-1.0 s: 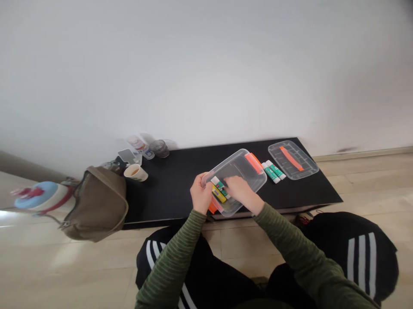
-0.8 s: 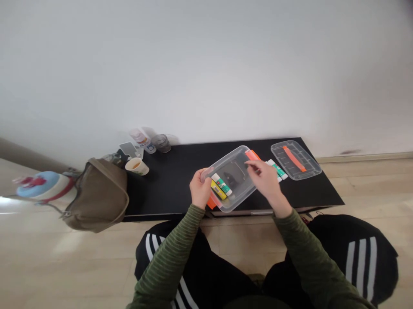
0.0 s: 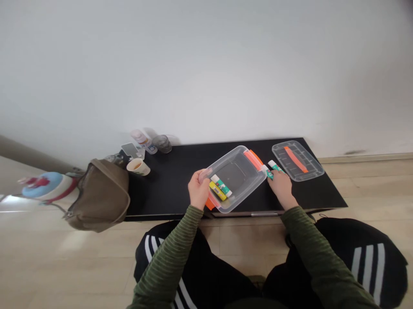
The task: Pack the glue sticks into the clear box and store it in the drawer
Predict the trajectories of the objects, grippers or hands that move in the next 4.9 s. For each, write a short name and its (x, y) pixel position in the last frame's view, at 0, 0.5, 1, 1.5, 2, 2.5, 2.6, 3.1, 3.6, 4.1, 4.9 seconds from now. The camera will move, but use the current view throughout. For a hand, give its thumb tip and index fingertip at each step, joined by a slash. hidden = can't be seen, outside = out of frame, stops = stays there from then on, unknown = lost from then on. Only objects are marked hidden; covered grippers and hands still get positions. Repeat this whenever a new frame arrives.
clear plastic box with orange latches: (236, 179) (236, 179) (237, 180) (240, 183) (236, 182) (237, 182) (237, 182) (239, 182) (241, 184) (243, 185) (244, 176)
yellow glue stick: (218, 191) (218, 191) (219, 193) (220, 193) (220, 192) (220, 192) (219, 192) (220, 192) (221, 192) (223, 193) (228, 187)
green and white glue stick: (222, 186) (222, 186) (223, 186) (223, 187) (224, 186) (224, 186) (223, 186) (224, 186) (226, 187) (227, 187) (233, 183)
green and white glue stick: (268, 173) (279, 160) (229, 176) (228, 181) (230, 183) (230, 183) (229, 183) (230, 183) (233, 184) (233, 184) (239, 181)
green and white glue stick: (275, 167) (275, 167) (275, 167) (275, 167) (275, 167) (275, 169) (274, 169) (284, 161) (241, 176) (237, 181) (259, 173)
left hand: (207, 181)/(208, 172) (208, 181)/(209, 172) (210, 182)/(212, 172) (213, 183)/(215, 173) (211, 182)/(212, 172) (211, 181)/(212, 172) (210, 181)/(212, 171) (211, 180)/(213, 171) (215, 180)/(218, 171) (216, 181)/(220, 171) (225, 164)/(223, 162)
right hand: (270, 177)/(272, 173) (275, 170)/(280, 161) (235, 183)/(235, 179) (233, 185)/(232, 184) (257, 166)/(253, 163) (277, 175)/(277, 168) (277, 175)/(277, 169) (282, 170)/(286, 162) (247, 181)/(245, 173) (243, 185)/(242, 181) (292, 171)/(289, 169)

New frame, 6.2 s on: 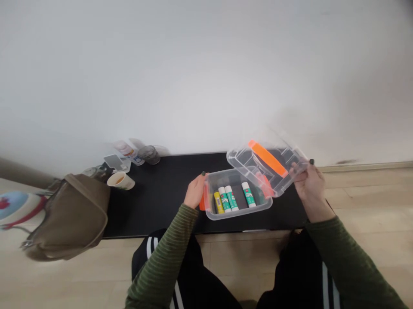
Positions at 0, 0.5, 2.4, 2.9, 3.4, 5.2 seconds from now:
clear plastic box with orange latches: (237, 194) hidden (239, 197) (240, 196) (240, 197) (242, 201)
clear lid with orange handle: (268, 161) (243, 189) stops
right hand: (309, 160)/(304, 164) (267, 162)/(264, 167) (262, 185)/(258, 183) unknown

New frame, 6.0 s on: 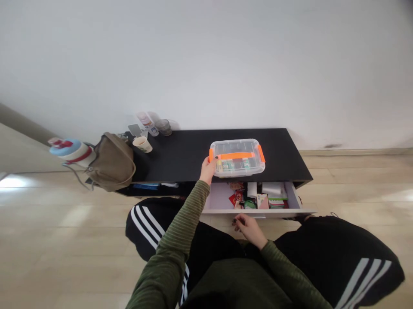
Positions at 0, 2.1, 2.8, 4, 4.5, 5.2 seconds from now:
clear plastic box with orange latches: (237, 162) (230, 203) (228, 200) hidden hidden hidden
clear lid with orange handle: (237, 156) (230, 196) (228, 194) hidden hidden hidden
white drawer: (253, 201) (258, 207) (257, 208) (251, 189) (251, 190) (250, 178)
left hand: (218, 157)/(217, 157) (216, 200)/(214, 195) (236, 225)/(240, 232) (234, 189)/(237, 190) (235, 194)/(237, 189) (219, 165)/(217, 147)

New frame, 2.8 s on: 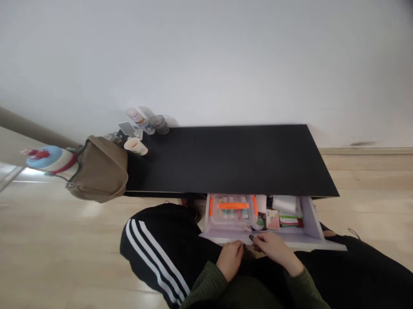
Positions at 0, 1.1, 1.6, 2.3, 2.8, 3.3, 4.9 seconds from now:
clear plastic box with orange latches: (233, 212) hidden hidden hidden hidden hidden (264, 229)
clear lid with orange handle: (233, 206) hidden hidden hidden hidden hidden (263, 223)
white drawer: (266, 223) (260, 197) (259, 198) (262, 202) (262, 202) (260, 198) (268, 250)
left hand: (241, 245)/(246, 253) (239, 199)/(243, 200) (241, 206)/(243, 198) (220, 199)/(218, 167) (242, 193)/(241, 177) (236, 199)/(232, 183) outside
right hand: (254, 237)/(255, 251) (252, 200)/(249, 198) (251, 209)/(246, 198) (298, 207)/(291, 173) (261, 198)/(258, 191) (257, 193)/(255, 196) (284, 222)/(283, 215)

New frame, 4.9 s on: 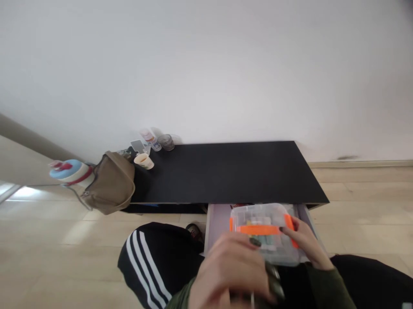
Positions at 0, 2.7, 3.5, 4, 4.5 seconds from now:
clear plastic box with orange latches: (263, 238) hidden (227, 154) (218, 146) (218, 146)
clear lid with orange handle: (262, 231) (247, 169) (280, 154) (278, 157) (278, 157)
yellow glue stick: hidden hidden (217, 165) (210, 160) (210, 160)
green and white glue stick: hidden hidden (225, 157) (214, 149) (214, 149)
green and white glue stick: hidden hidden (235, 165) (233, 163) (226, 166)
green and white glue stick: hidden hidden (239, 158) (236, 157) (227, 160)
right hand: (281, 228)/(280, 223) (267, 156)/(268, 149) (287, 170)/(278, 167) (237, 159)/(235, 158) (223, 163)/(227, 161)

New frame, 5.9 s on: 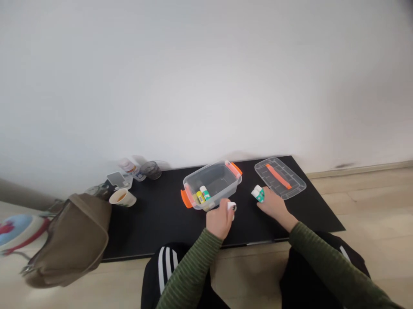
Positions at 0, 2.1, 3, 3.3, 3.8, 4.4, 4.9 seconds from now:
yellow glue stick: (201, 198) (200, 200) (247, 230) (256, 227) (260, 204) (256, 206) (256, 210)
green and white glue stick: (206, 195) (199, 194) (248, 220) (255, 220) (260, 200) (258, 200) (254, 198)
small white cap: hidden (252, 201) (252, 201) (252, 201) (250, 202) (248, 207) (248, 208)
left hand: (231, 205)/(229, 203) (230, 215)/(229, 212) (239, 210)/(240, 209) (231, 203)/(233, 209) (250, 219)/(251, 210) (241, 212)/(246, 205) (244, 218)/(246, 207)
right hand: (260, 204)/(261, 195) (206, 201)/(206, 198) (242, 234)/(243, 228) (254, 233)/(256, 229) (258, 206)/(262, 201) (261, 207)/(260, 199) (255, 213)/(249, 211)

